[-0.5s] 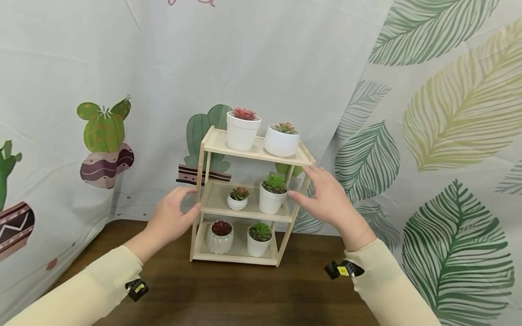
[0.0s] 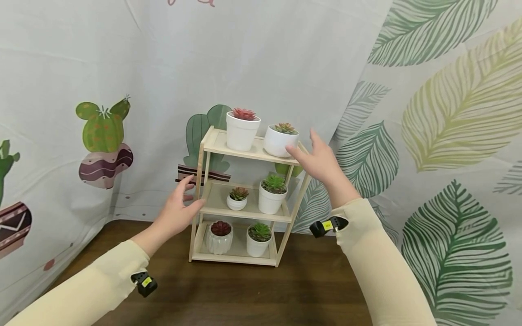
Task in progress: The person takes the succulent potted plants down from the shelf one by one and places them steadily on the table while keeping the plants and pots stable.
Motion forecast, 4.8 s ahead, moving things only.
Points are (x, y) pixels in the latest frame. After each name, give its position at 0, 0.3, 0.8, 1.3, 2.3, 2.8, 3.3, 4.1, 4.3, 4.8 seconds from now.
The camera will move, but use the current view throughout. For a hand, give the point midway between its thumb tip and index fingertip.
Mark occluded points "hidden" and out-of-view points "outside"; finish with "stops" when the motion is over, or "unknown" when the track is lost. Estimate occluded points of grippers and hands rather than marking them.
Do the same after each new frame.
round white pot with green-orange succulent: (281, 140) (281, 140) (281, 140) (280, 140) (280, 139) (280, 139) (285, 140) (308, 145) (315, 148) (331, 157)
right hand: (295, 137) (295, 128) (288, 125) (282, 128) unknown

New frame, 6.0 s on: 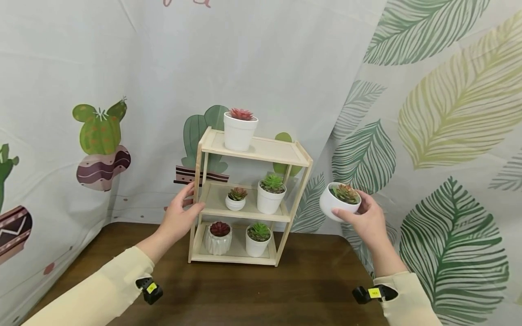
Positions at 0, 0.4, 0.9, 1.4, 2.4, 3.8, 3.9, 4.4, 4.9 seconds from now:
round white pot with green-orange succulent: (339, 202) (341, 220) (334, 247) (331, 264) (325, 278) stops
right hand: (338, 198) (337, 217) (330, 242) (327, 262) (322, 277) (327, 245) (325, 233) (301, 189) (298, 181)

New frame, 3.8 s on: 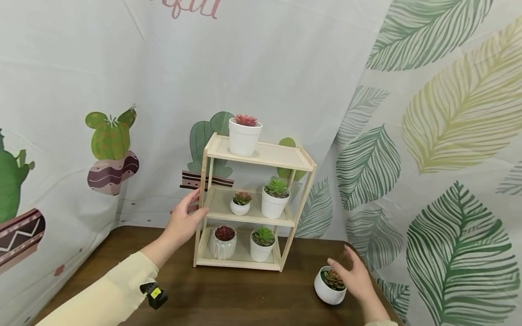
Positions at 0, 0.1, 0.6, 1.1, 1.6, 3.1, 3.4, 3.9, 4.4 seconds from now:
left hand: (200, 196) (200, 196) (198, 197) (197, 194) (204, 176) (228, 126) (231, 124) (236, 124) (239, 127)
right hand: (331, 250) (329, 238) (305, 194) (302, 186) (301, 186) unknown

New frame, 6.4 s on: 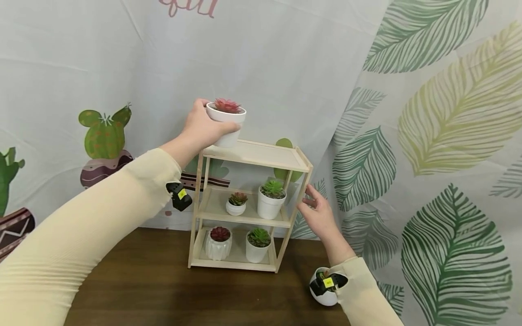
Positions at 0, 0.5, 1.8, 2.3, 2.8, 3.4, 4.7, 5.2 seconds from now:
tall white pot with pink-red succulent: (226, 122) (214, 123) (163, 137) (151, 152) (145, 173) (133, 194) (128, 246) (131, 256)
left hand: (220, 116) (207, 115) (156, 126) (145, 143) (139, 163) (128, 187) (123, 239) (125, 251)

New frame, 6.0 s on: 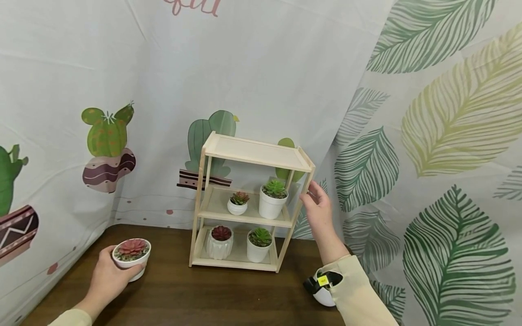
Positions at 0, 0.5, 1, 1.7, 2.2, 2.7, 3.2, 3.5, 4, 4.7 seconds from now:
tall white pot with pink-red succulent: (131, 258) (133, 259) (133, 258) (136, 258) (135, 269) stops
left hand: (126, 255) (124, 256) (124, 256) (122, 259) (109, 247) (141, 194) (182, 162) (197, 155) (200, 153) (203, 155)
right hand: (300, 186) (300, 186) (299, 186) (300, 188) (296, 190) (284, 193) (279, 200) (275, 202) (270, 197) (268, 195)

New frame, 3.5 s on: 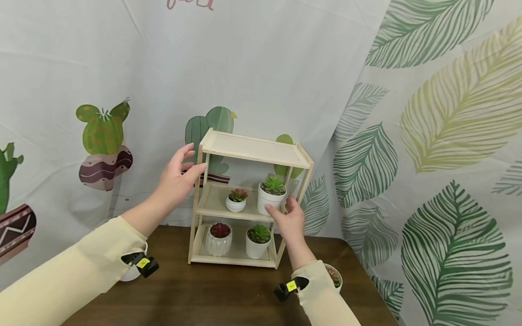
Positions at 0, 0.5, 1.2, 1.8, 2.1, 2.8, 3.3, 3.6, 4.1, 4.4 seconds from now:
tall white pot with bright green succulent: (272, 196) (272, 195) (272, 196) (272, 195) (272, 195) (271, 195) (267, 197) (268, 201) (278, 209) (290, 211)
right hand: (273, 199) (268, 194) (267, 192) (267, 192) (267, 192) (266, 191) (263, 193) (263, 196) (273, 205) (285, 208)

